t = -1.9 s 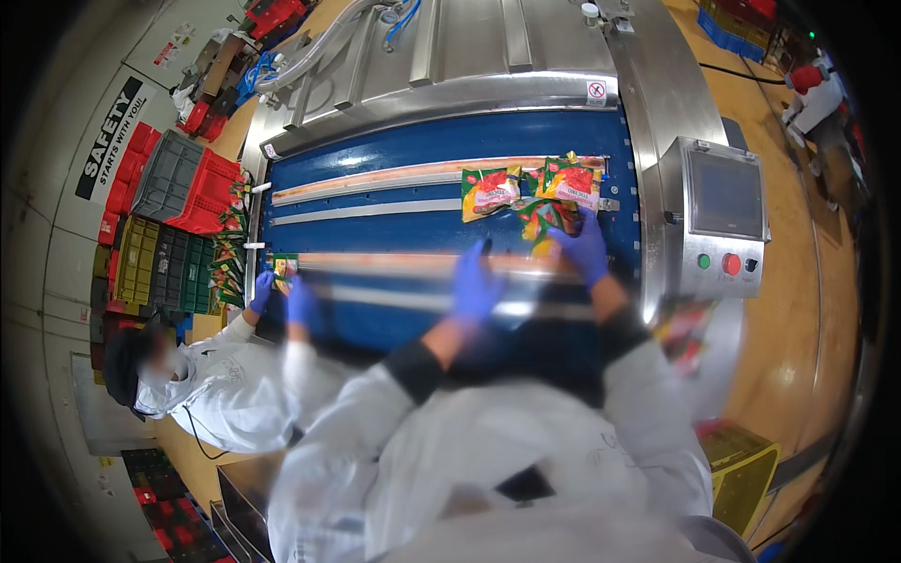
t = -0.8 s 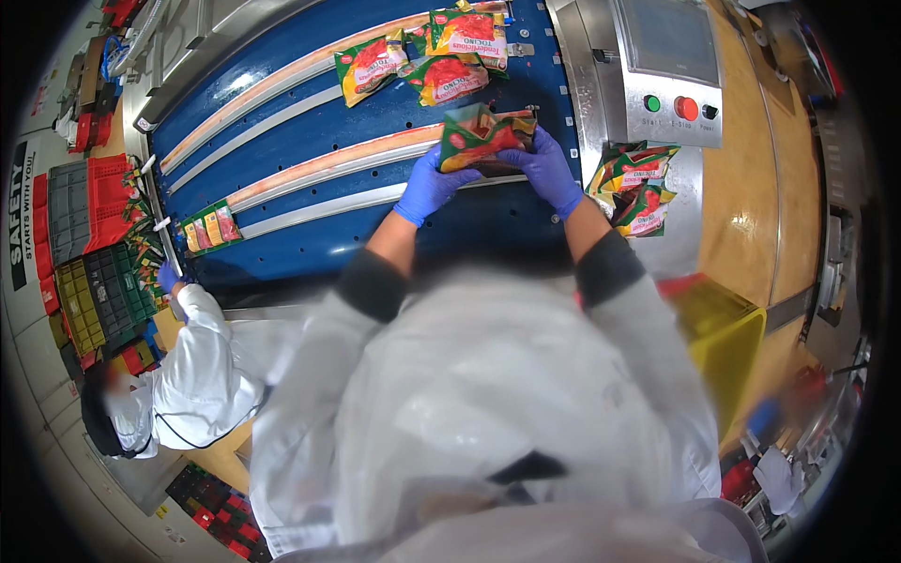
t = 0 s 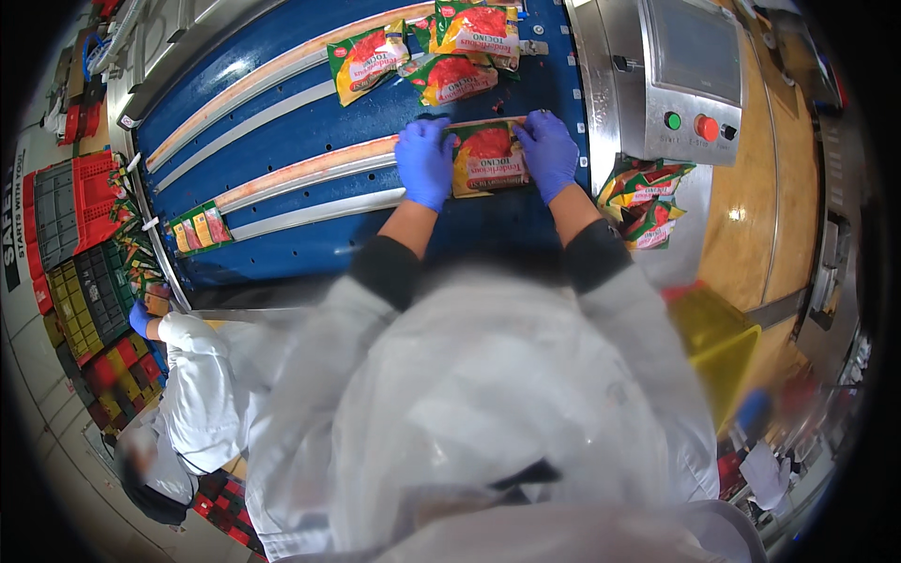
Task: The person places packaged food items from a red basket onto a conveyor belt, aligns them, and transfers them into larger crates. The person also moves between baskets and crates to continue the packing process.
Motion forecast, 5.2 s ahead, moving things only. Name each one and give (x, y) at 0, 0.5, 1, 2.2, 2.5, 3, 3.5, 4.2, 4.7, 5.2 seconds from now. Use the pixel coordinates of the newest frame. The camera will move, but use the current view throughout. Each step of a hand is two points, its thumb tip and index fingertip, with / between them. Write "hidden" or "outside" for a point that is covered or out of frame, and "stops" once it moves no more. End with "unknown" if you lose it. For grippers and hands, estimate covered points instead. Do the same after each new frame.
green and yellow tocino pouch: (456, 77) (428, 94) (445, 160) (409, 167) stops
green and yellow tocino pouch: (476, 30) (476, 30) (476, 30) (467, 51) (380, 134) (340, 181) (329, 187) (336, 184) stops
green and yellow tocino pouch: (367, 61) (367, 61) (367, 61) (367, 61) (367, 61) (367, 61) (367, 61) (361, 65) (371, 63) (302, 99)
left hand: (459, 138)/(453, 125) (415, 113)/(381, 90) (415, 194)/(404, 173) (404, 148)/(388, 105) (383, 135)/(370, 113) (316, 166)/(306, 166) (341, 163)/(303, 150) (342, 152)/(298, 150) (349, 61)/(340, 60) (265, 110)/(263, 101)
right hand: (520, 125)/(528, 120) (470, 82)/(457, 69) (475, 126)/(470, 121) (503, 20)/(508, 20) (408, 121)/(414, 116) (370, 147)/(364, 133) (355, 169)/(368, 164) (386, 61)/(403, 53) (393, 34)/(400, 31) (337, 64)/(337, 54)

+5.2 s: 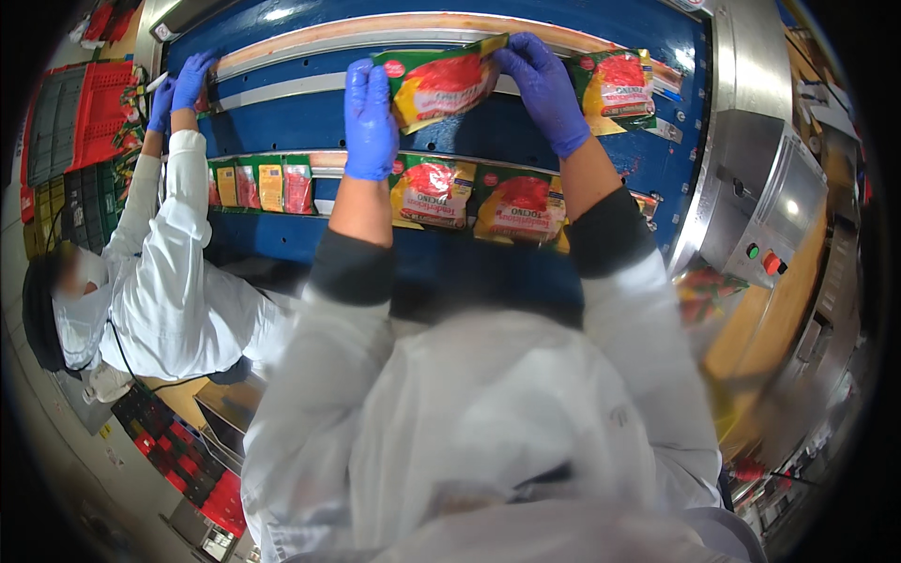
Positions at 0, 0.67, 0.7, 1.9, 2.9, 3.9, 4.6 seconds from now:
green and yellow tocino pouch: (441, 84) (352, 189) stops
green and yellow tocino pouch: (615, 89) (615, 89) (615, 89) (586, 133) (607, 88) (619, 82) (619, 82)
green and yellow tocino pouch: hidden hidden hidden (718, 289) hidden (713, 300) (590, 153)
left hand: (378, 74)/(374, 60) (339, 160)/(312, 149) (347, 157)/(314, 142) (576, 156)/(571, 122) (617, 49)/(610, 26) (635, 311)/(660, 276) (559, 144)/(558, 131)
right hand: (495, 61)/(493, 47) (390, 171)/(398, 168) (390, 171)/(398, 168) (619, 150)/(618, 130) (645, 70)/(651, 76) (677, 302)/(685, 294) (626, 144)/(622, 134)

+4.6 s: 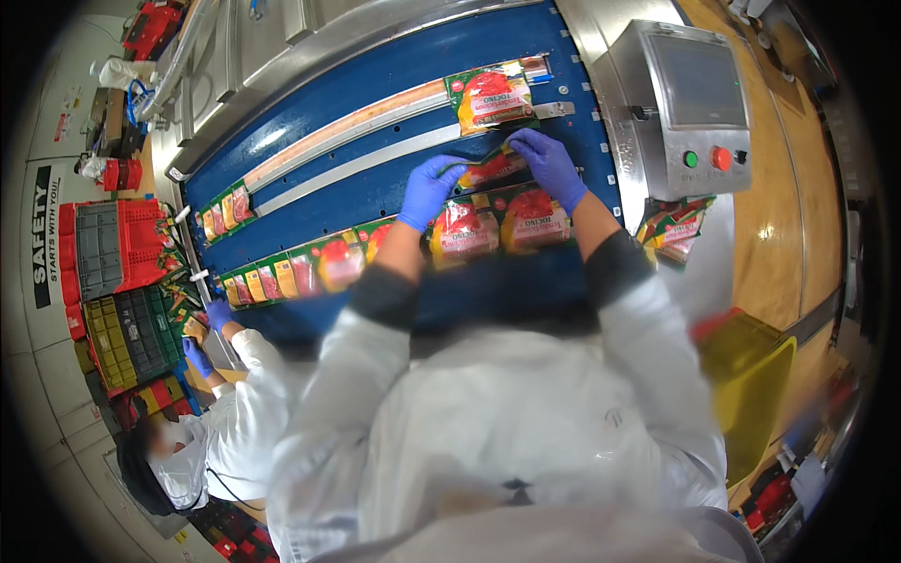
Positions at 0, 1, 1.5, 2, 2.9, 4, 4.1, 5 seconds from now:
green and yellow tocino pouch: (489, 165) (427, 115) (418, 121) stops
green and yellow tocino pouch: (673, 222) (673, 222) (652, 215) (447, 167) (365, 145) stops
green and yellow tocino pouch: hidden hidden (673, 231) (673, 231) (673, 231) (561, 207) (534, 183) (485, 160)
left hand: (468, 171)/(466, 161) (386, 88)/(366, 72) (594, 251)/(594, 198) (442, 181)/(441, 165) (359, 131)/(342, 110) (569, 236)/(562, 184) (538, 208)/(530, 171) (438, 160)/(436, 149)
right hand: (518, 141)/(514, 136) (525, 136)/(537, 112) (629, 220)/(633, 218) (479, 155)/(476, 136) (402, 114)/(403, 107) (624, 209)/(616, 199) (598, 183)/(587, 171) (659, 156)/(688, 151)

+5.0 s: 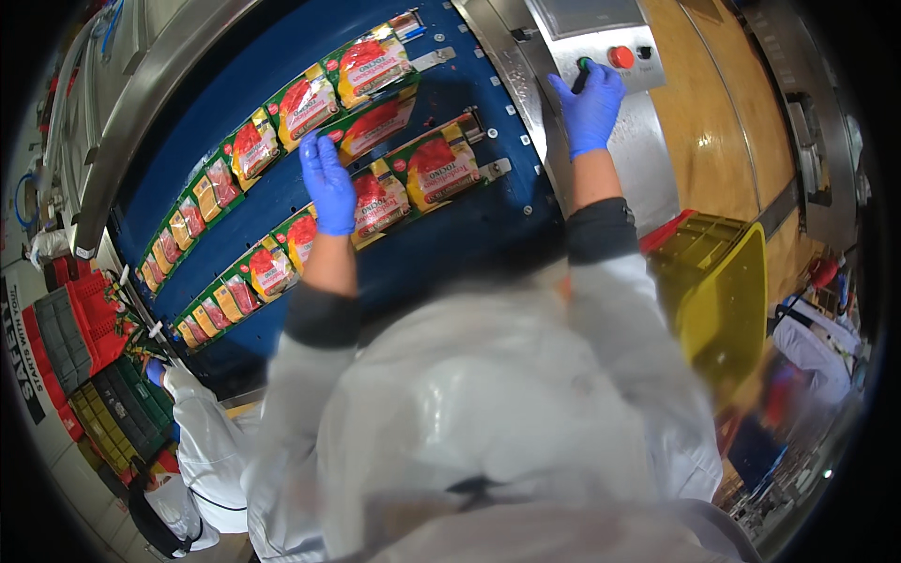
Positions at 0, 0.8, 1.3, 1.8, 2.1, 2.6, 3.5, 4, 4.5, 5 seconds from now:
green and yellow tocino pouch: (372, 127) (423, 204) (511, 251) (447, 128) (357, 121) (371, 127) stops
yellow plastic crate: (711, 296) (697, 320) (678, 384) (707, 494) (684, 491) (692, 482) (731, 445) stops
bunch of tocino pouches: hidden hidden hidden (646, 280) (646, 280) (646, 280) (626, 266) (620, 263) (634, 273) (610, 251)
left hand: (325, 140)/(322, 131) (377, 203)/(378, 186) (481, 245)/(477, 223) (407, 126)/(404, 112) (332, 116)/(311, 120) (485, 137)/(456, 107) (585, 261)/(597, 245) (577, 258)/(594, 249) (585, 259)/(603, 249) (512, 246)/(520, 221)
right hand: (555, 76)/(586, 63) (669, 352)/(688, 353) (711, 405)/(723, 411) (718, 539)/(721, 549) (707, 507)/(703, 520) (714, 482)/(713, 493) (601, 278)/(612, 253) (614, 267)/(611, 264) (644, 281)/(641, 271) (640, 266)/(631, 250)

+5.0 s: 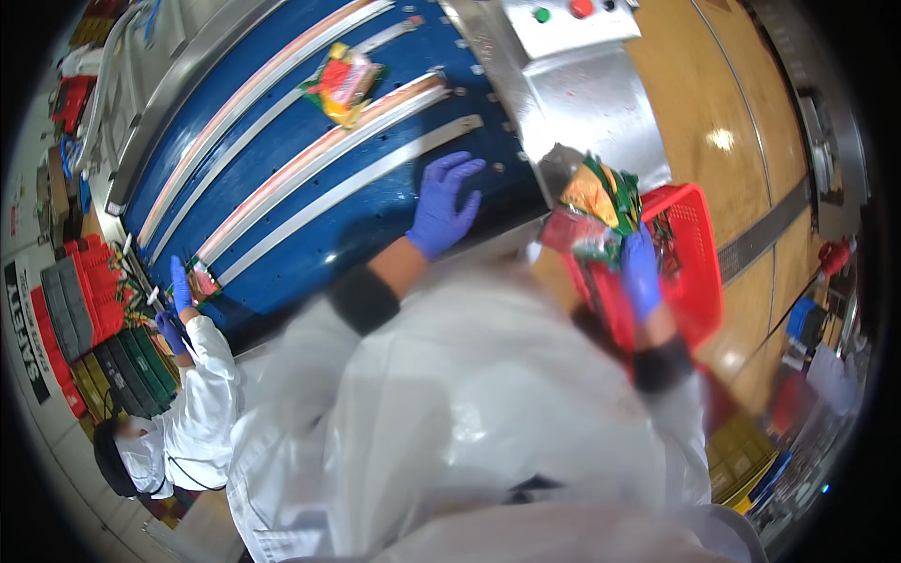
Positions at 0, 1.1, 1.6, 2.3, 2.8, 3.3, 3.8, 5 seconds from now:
green and yellow tocino pouch: (342, 84) (342, 84) (342, 84) (342, 84) (342, 84) (342, 84) (331, 78) (282, 184)
bunch of tocino pouches: (591, 207) (373, 15) stops
green and yellow tocino pouch: hidden (348, 88) (395, 112) (401, 111) (387, 112) stops
green and yellow tocino pouch: hidden (402, 43) (402, 43) (399, 46) (329, 76) (340, 160) stops
left hand: (473, 195)/(477, 165) (380, 120)/(352, 92) (373, 126)/(373, 123) (433, 136)/(418, 93) (349, 103)/(318, 83) (316, 158)/(311, 168) (365, 164)/(353, 130) (263, 181)/(268, 181)
right hand: (626, 222)/(617, 207) (368, 128)/(361, 108) (437, 89)/(435, 84) (437, 38)/(450, 29) (380, 62)/(375, 58) (369, 122)/(373, 116) (324, 97)/(333, 79) (301, 149)/(305, 146)

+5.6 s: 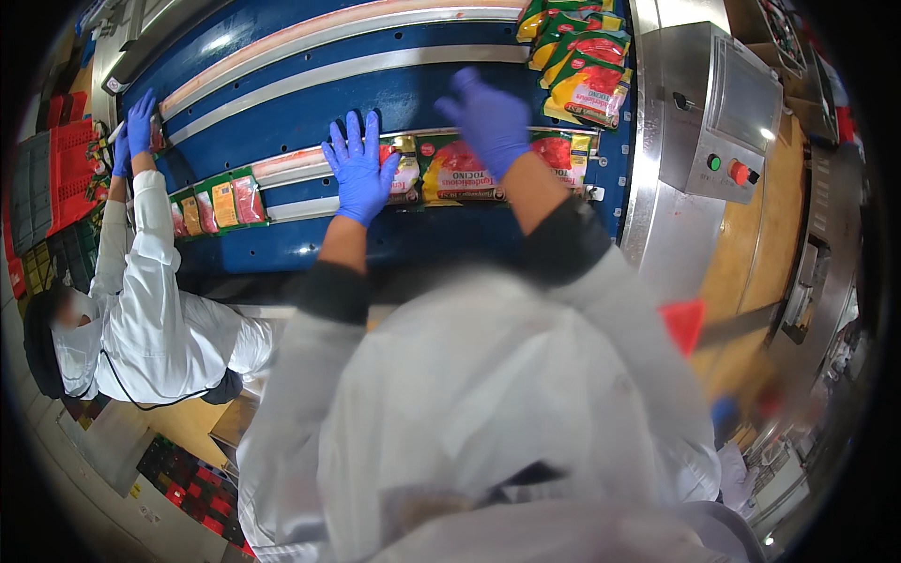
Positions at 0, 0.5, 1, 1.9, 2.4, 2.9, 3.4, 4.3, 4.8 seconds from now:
green and yellow tocino pouch: (588, 91) (521, 97) (433, 96) (306, 190) (299, 182) stops
green and yellow tocino pouch: hidden (586, 64) (586, 64) (586, 64) (576, 73) (409, 97) (309, 57) (304, 48) (304, 48)
green and yellow tocino pouch: hidden hidden hidden hidden (570, 41) (570, 41) (570, 41) (513, 67) (415, 65)
left hand: (394, 154)/(373, 116) (512, 131)/(493, 73) (398, 95)/(394, 81) (319, 149)/(287, 130) (497, 117)/(479, 57) (392, 93)/(393, 79) (277, 42)/(265, 51) (502, 98)/(497, 62) (379, 53)/(370, 65)
right hand: (449, 104)/(469, 90) (515, 108)/(521, 99) (476, 74)/(470, 65) (347, 149)/(353, 138) (553, 77)/(549, 62) (451, 79)/(449, 67) (331, 20)/(340, 15) (495, 90)/(501, 74) (459, 37)/(458, 33)

